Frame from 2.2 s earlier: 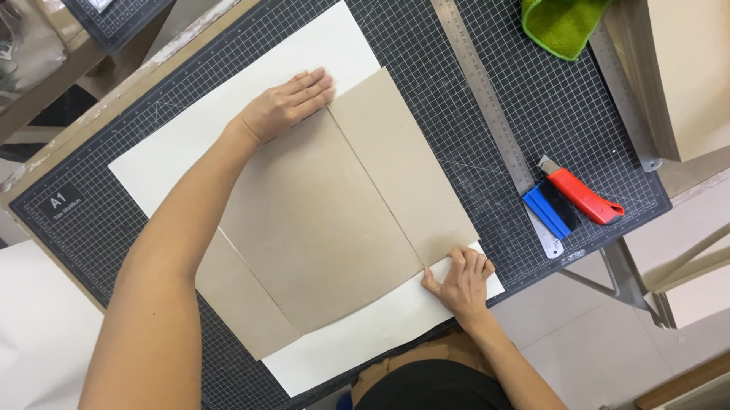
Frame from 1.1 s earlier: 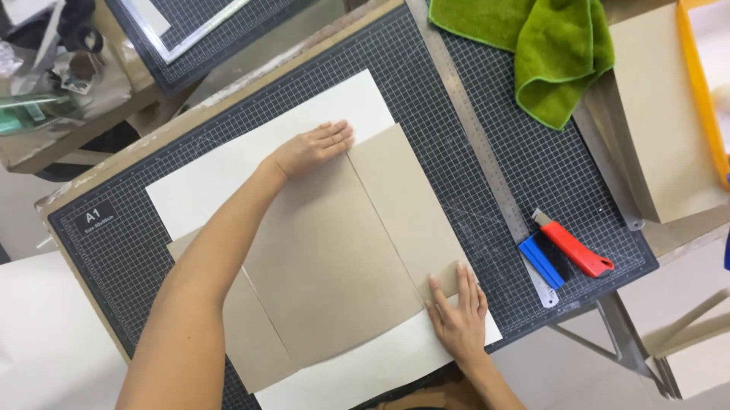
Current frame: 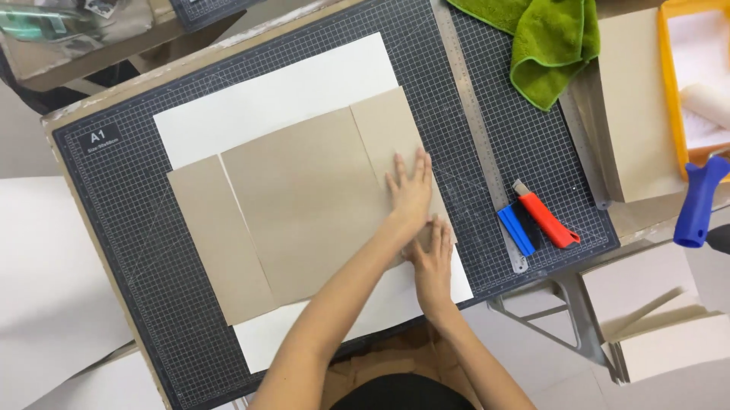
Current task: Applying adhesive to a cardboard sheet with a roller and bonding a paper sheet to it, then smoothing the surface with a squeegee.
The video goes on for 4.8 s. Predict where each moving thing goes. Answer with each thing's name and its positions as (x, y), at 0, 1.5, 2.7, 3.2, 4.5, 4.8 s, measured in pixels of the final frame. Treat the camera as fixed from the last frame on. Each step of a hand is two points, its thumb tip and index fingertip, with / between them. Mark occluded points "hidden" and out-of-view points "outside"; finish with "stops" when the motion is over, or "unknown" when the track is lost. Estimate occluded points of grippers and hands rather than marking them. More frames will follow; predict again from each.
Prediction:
large cardboard panel: (308, 205) (294, 226) (315, 211) (316, 209) (310, 194) (312, 202)
left hand: (427, 222)/(428, 158) (262, 112)/(276, 120) (294, 113)/(301, 119) (295, 112)/(302, 119) (383, 172)/(372, 141) (396, 149)/(390, 115)
right hand: (407, 255)/(406, 229) (364, 279)/(336, 307) (374, 268)/(349, 286) (376, 264)/(351, 283) (392, 185)/(405, 164) (384, 194)/(397, 173)

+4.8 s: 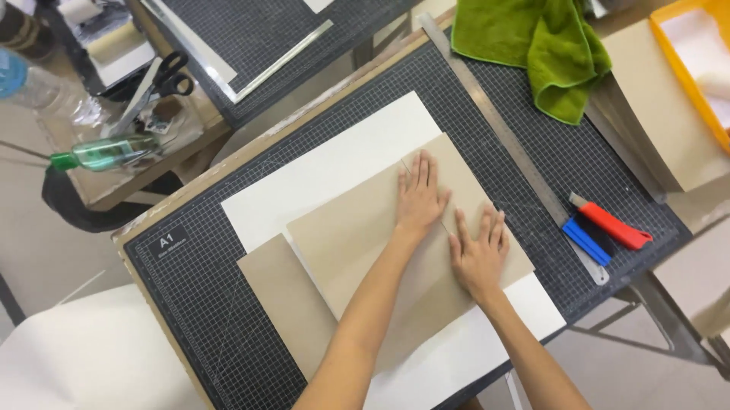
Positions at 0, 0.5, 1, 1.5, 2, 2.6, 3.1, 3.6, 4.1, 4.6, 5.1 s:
narrow cardboard strip: (292, 305) (292, 305) (292, 305) (292, 305) (292, 305) (292, 305) (293, 331) outside (270, 396) (298, 310) (302, 306)
left hand: (449, 191)/(434, 161) (363, 217)/(323, 199) (406, 302)/(372, 275) (407, 300)/(373, 273) (408, 299)/(372, 273) (382, 310)/(372, 290) (242, 376)/(284, 344) outside outside/(276, 376) (339, 317)/(282, 318) (344, 312)/(288, 315)
right hand: (451, 236)/(457, 212) (456, 240)/(456, 217) (452, 239)/(451, 215) (357, 197)/(374, 159) (358, 239)/(345, 217) (416, 288)/(420, 256) (282, 335)/(319, 289) (342, 391)/outside (315, 274)/(297, 247) (300, 253)/(291, 229) (299, 255)/(288, 234)

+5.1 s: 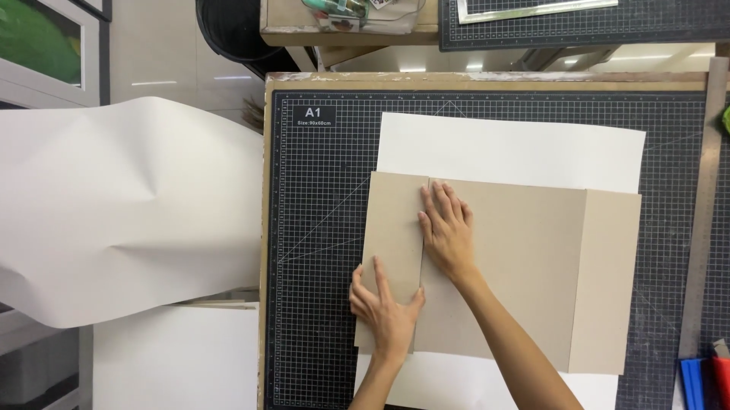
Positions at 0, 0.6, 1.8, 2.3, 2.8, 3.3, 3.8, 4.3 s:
left hand: (422, 290)/(377, 259) (423, 292)/(378, 263) (423, 336)/(389, 288) (418, 335)/(410, 299) (418, 315)/(416, 288) (428, 210)/(421, 184) (431, 202)/(424, 183) (428, 201)/(423, 182)
right hand: (422, 215)/(423, 187) (421, 219)/(426, 191) (417, 214)/(424, 190) (416, 213)/(419, 190) (423, 215)/(420, 197) (433, 213)/(428, 202) (421, 221)/(435, 193) (422, 221)/(435, 191)

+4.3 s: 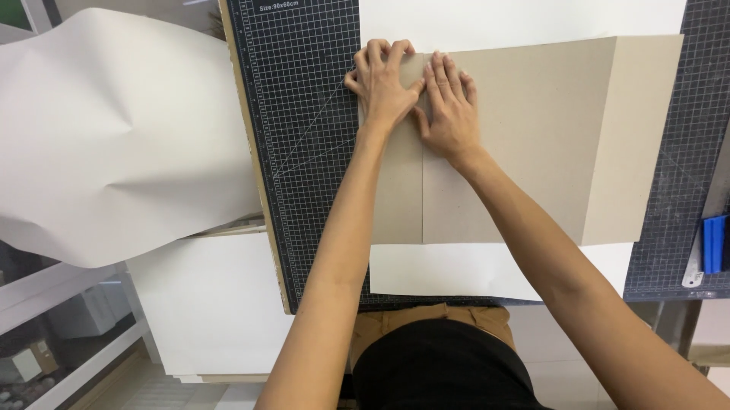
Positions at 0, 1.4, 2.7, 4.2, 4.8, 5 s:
left hand: (420, 79)/(411, 56) (414, 57)/(372, 47) (450, 204)/(429, 164) (434, 170)/(392, 101) (421, 220)/(404, 180) (426, 229)/(403, 178)
right hand: (416, 105)/(427, 64) (604, 44)/(636, 29) (586, 180)/(628, 172) (409, 206)/(447, 152) (416, 191)/(433, 161) (417, 173)/(436, 146)

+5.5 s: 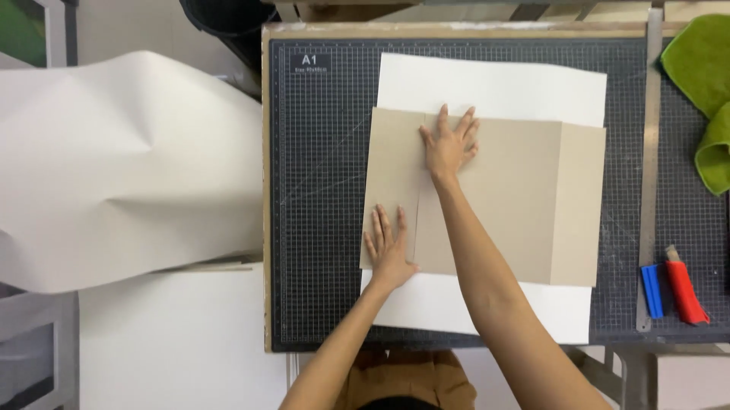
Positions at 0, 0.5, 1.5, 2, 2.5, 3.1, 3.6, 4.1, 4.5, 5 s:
large cardboard panel: (488, 199) (488, 199) (488, 199) (488, 199) (488, 199) (493, 229) (592, 340) hidden hidden hidden
narrow cardboard strip: (392, 190) (392, 190) (392, 190) (392, 190) (392, 190) (394, 220) (424, 309) hidden hidden hidden
narrow cardboard strip: (578, 205) (578, 205) (578, 205) (578, 205) (578, 205) (582, 237) outside hidden hidden hidden
white paper sheet: (493, 89) (493, 89) (493, 89) (493, 89) (493, 89) (503, 122) (545, 237) (476, 180) (458, 213) (458, 213)
blue squeegee: (655, 290) (655, 290) (655, 290) (655, 290) (655, 290) (655, 290) (655, 290) (655, 290) (655, 290) (642, 279)
left hand: (416, 272)/(401, 208) (409, 242)/(394, 203) (454, 161)/(437, 124) (454, 159)/(436, 123) (473, 277)/(480, 251) (333, 283)/(341, 268) (393, 319)/(398, 311) (378, 165)/(345, 145) (464, 276)/(452, 245) (424, 273)/(424, 245)
right hand: (421, 127)/(443, 106) (408, 214)/(430, 185) (551, 111)/(578, 101) (554, 232)/(584, 228) (548, 246)/(576, 240) (492, 350)/(484, 329) outside unknown

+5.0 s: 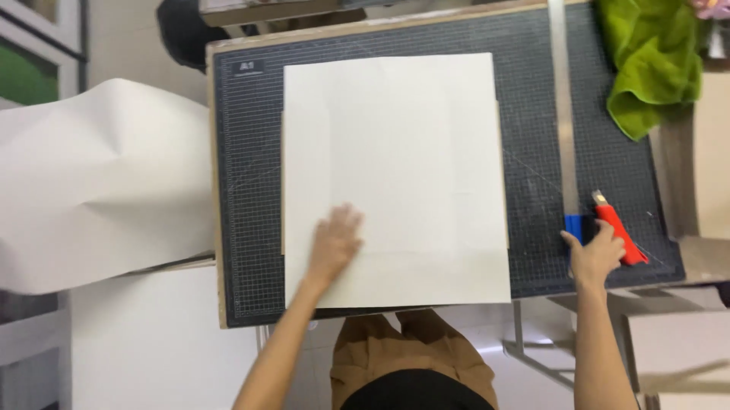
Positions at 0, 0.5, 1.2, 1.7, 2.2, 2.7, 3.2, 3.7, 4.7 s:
blue squeegee: (577, 228) (596, 229) (599, 233) (462, 211) (458, 175) (464, 97) (480, 96) (458, 115) (392, 114)
left hand: (362, 239)/(361, 213) (399, 228)/(389, 199) (439, 209)/(433, 180) (441, 208)/(435, 180) (440, 209)/(435, 181) (441, 212)/(434, 182) (440, 214)/(433, 184) (436, 212)/(431, 185) (350, 265)/(351, 235)
right hand: (564, 233)/(598, 223) (599, 232)/(633, 234) (585, 234)/(621, 235) (461, 214)/(461, 197) (456, 188)/(455, 175) (457, 115)/(463, 98) (470, 111)/(478, 94) (460, 128)/(461, 115) (394, 133)/(394, 116)

